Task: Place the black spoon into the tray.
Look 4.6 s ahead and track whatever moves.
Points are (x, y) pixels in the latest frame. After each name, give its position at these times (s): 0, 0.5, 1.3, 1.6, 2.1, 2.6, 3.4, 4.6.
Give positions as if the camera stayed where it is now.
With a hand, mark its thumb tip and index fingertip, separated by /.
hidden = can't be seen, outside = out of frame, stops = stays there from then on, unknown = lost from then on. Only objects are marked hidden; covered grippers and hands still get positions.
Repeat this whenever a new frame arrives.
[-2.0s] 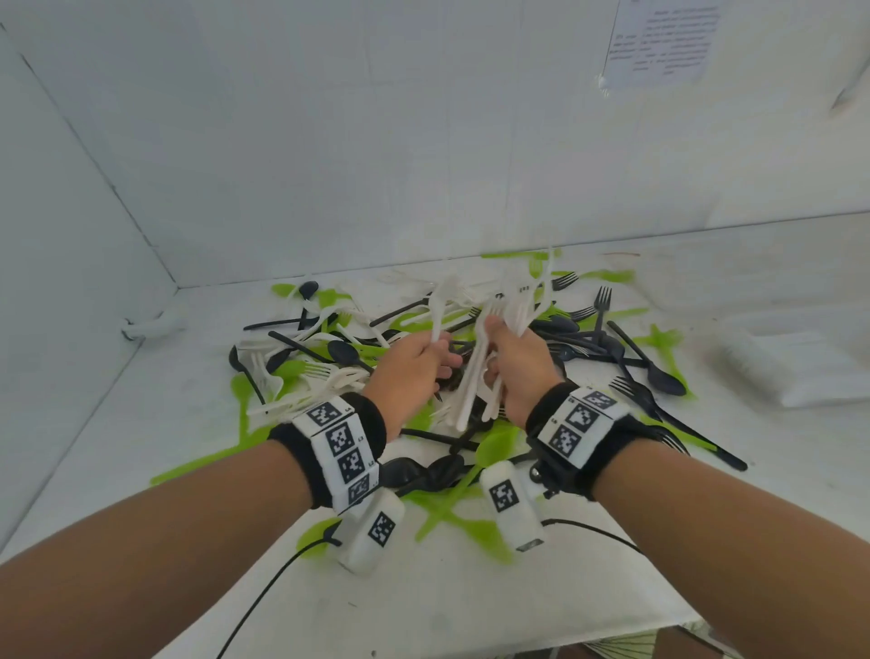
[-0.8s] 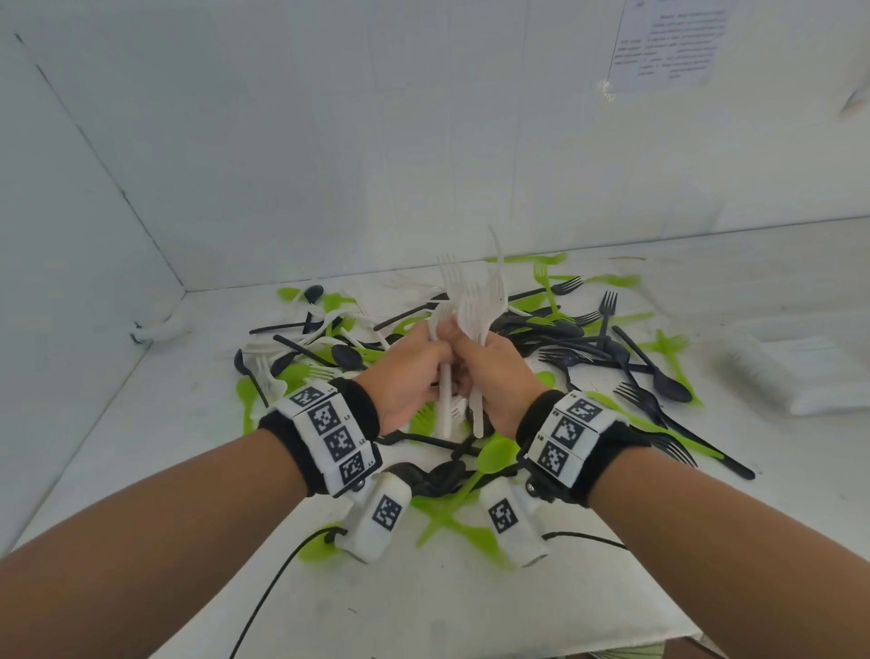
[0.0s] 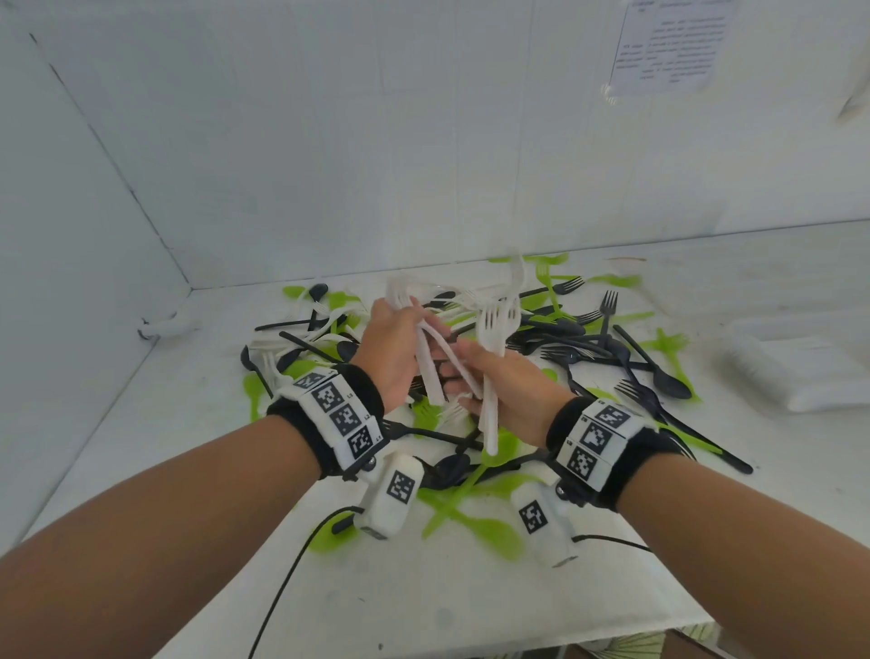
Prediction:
bunch of white plastic forks: (462, 356) (455, 351) (443, 346) (441, 349) (440, 349) (425, 348) (398, 345) (394, 343)
left hand: (418, 308)/(420, 305) (475, 329)/(456, 327) (440, 339)/(449, 330) (444, 322)/(465, 322) (436, 317)/(442, 313) (435, 322)/(444, 321) (401, 314)/(406, 306) (398, 303)/(404, 306)
right hand: (461, 338)/(437, 355) (467, 348)/(463, 344) (461, 330)/(447, 341) (458, 330)/(441, 334) (475, 322)/(452, 331) (442, 334)/(418, 318) (420, 328)/(417, 294) (405, 334)/(403, 312)

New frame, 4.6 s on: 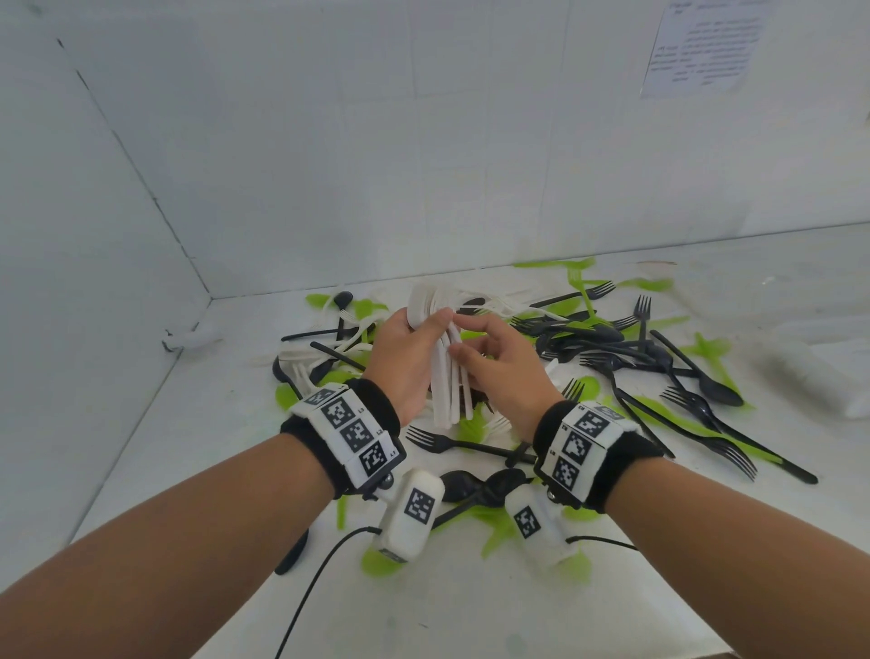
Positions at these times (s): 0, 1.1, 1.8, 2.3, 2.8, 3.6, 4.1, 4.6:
bunch of white plastic forks: (440, 353) (463, 354) (463, 354) (462, 358) (451, 366) (464, 365) (443, 363) (429, 359)
left hand: (445, 312)/(447, 315) (458, 313)/(467, 310) (451, 312)/(458, 308) (450, 307)/(448, 298) (445, 310)/(426, 306) (461, 304)/(445, 308) (447, 310)/(441, 320) (425, 313)/(420, 312)
right hand: (452, 344)/(450, 322) (474, 336)/(465, 316) (469, 338)/(455, 320) (474, 342)/(457, 323) (455, 339)/(435, 330) (467, 336)/(444, 319) (454, 363)/(434, 328) (439, 354)/(427, 361)

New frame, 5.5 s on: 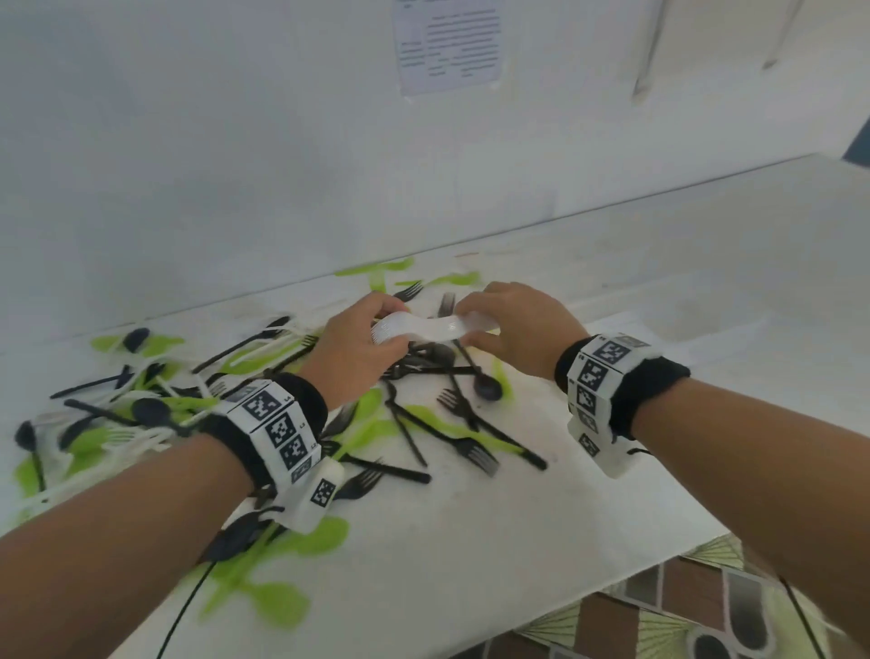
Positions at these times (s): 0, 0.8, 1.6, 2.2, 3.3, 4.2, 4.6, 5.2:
bunch of white plastic forks: (432, 327) (562, 231) (532, 254) (528, 250) (532, 253) hidden hidden hidden
left hand: (406, 338)/(406, 314) (530, 249)/(528, 234) (506, 265)/(499, 261) (503, 265)/(499, 252) (473, 244)/(435, 228) (137, 490)/(118, 498) (42, 543)/(30, 555) (56, 478)/(73, 464)
right hand: (462, 337)/(458, 315) (589, 238)/(572, 228) (550, 249)/(540, 257) (546, 252)/(537, 250) (486, 232)/(477, 217) (203, 457)/(220, 418) (119, 467)/(130, 456) (111, 460)/(105, 470)

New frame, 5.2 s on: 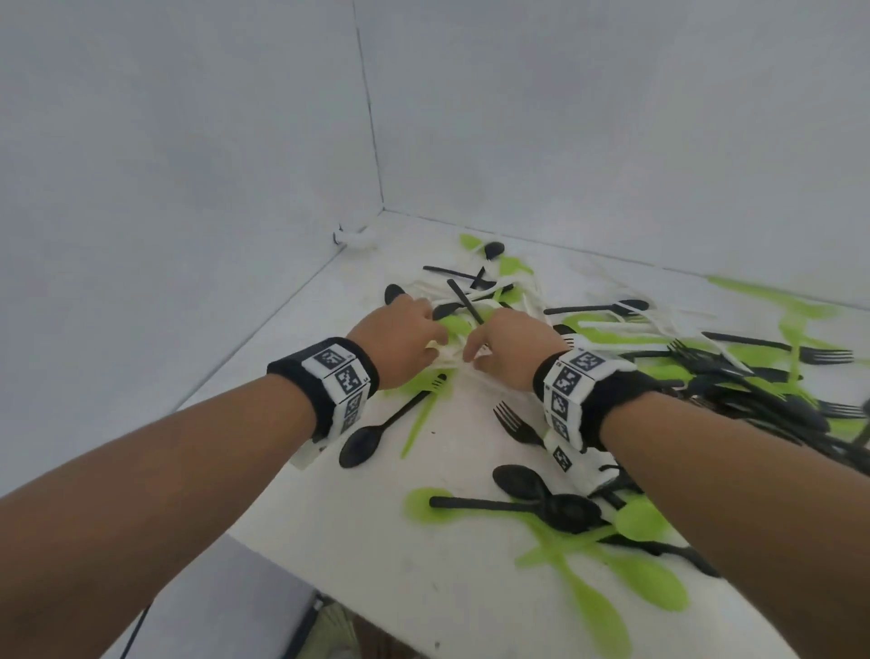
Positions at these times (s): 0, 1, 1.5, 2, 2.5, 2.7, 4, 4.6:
small bunch of white plastic forks: hidden (431, 271) (407, 289) (436, 321) (460, 299) (464, 288) (476, 348) (467, 387)
handful of white plastic forks: (459, 356) (524, 280) (453, 320) (461, 337) (560, 280) (544, 300) (609, 338) (538, 351)
left hand: (438, 346)/(445, 339) (431, 286)/(419, 295) (399, 295)/(399, 306) (430, 328)/(437, 332) (446, 322)/(439, 321) (453, 283)/(449, 284) (476, 355)/(451, 361) (448, 375)/(479, 372)
right hand: (475, 356)/(464, 359) (512, 294)/(513, 305) (459, 335)/(458, 322) (459, 350)/(451, 352) (554, 264)/(555, 280) (508, 311)/(540, 313) (605, 359)/(607, 383) (542, 369)/(564, 382)

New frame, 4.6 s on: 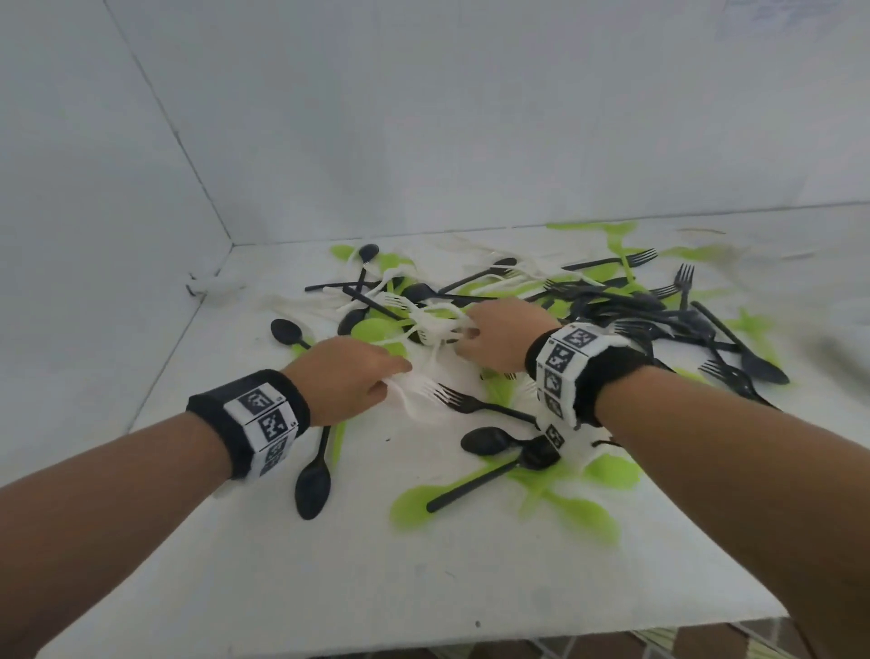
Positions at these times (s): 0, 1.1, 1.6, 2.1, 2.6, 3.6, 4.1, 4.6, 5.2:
small bunch of white plastic forks: (401, 385) (424, 287) (454, 303) (549, 352) (519, 333) (457, 322) (469, 302) (512, 301) (487, 336)
handful of white plastic forks: (451, 326) (537, 325) (586, 261) (639, 291) (616, 291) (513, 327) (561, 284) (562, 295) (605, 309)
left hand: (380, 381)/(406, 367) (436, 298)/(418, 318) (469, 315)/(456, 325) (537, 362)/(523, 365) (522, 354)/(503, 358) (459, 343)/(464, 341) (485, 317)/(477, 318) (541, 295)/(551, 308) (511, 324)/(510, 327)
right hand: (462, 340)/(483, 344) (530, 361)/(529, 363) (557, 289)/(561, 301) (620, 287)/(615, 289) (614, 288)/(612, 299) (532, 339)/(545, 342) (556, 312)/(577, 326) (549, 313)/(533, 312) (578, 283)/(576, 305)

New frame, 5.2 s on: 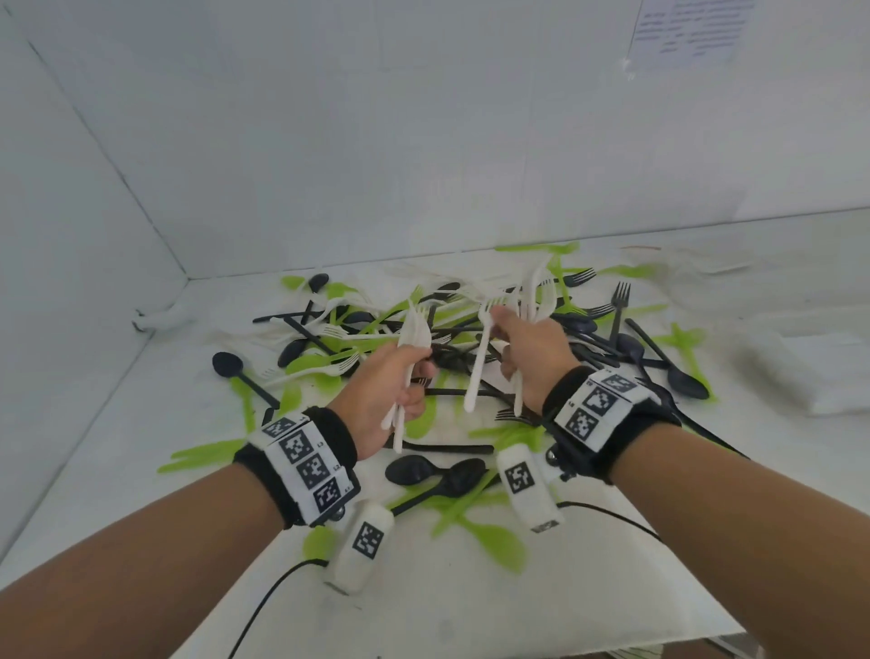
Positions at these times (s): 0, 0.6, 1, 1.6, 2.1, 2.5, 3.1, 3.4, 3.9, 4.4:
small bunch of white plastic forks: (406, 364) (406, 353) (379, 328) (393, 331) (388, 340) (404, 334) (385, 349) (389, 353) (391, 353) (403, 327)
handful of white plastic forks: (522, 333) (470, 339) (478, 331) (491, 331) (495, 333) (462, 333) (483, 334) (480, 332) (497, 330) (458, 334)
left hand: (428, 352)/(430, 354) (420, 343)/(438, 351) (389, 332)/(401, 336) (412, 344)/(419, 356) (412, 337)/(425, 353) (425, 345)/(432, 358) (417, 348)/(435, 351) (423, 358)/(435, 357) (402, 344)/(414, 370) (405, 337)/(419, 341)
right hand: (496, 308)/(494, 330) (437, 317)/(435, 334) (458, 313)/(467, 329) (461, 314)/(458, 323) (475, 300)/(471, 322) (436, 320)/(437, 336) (461, 304)/(461, 324) (458, 296)/(440, 301) (485, 295)/(477, 313) (433, 315)/(425, 337)

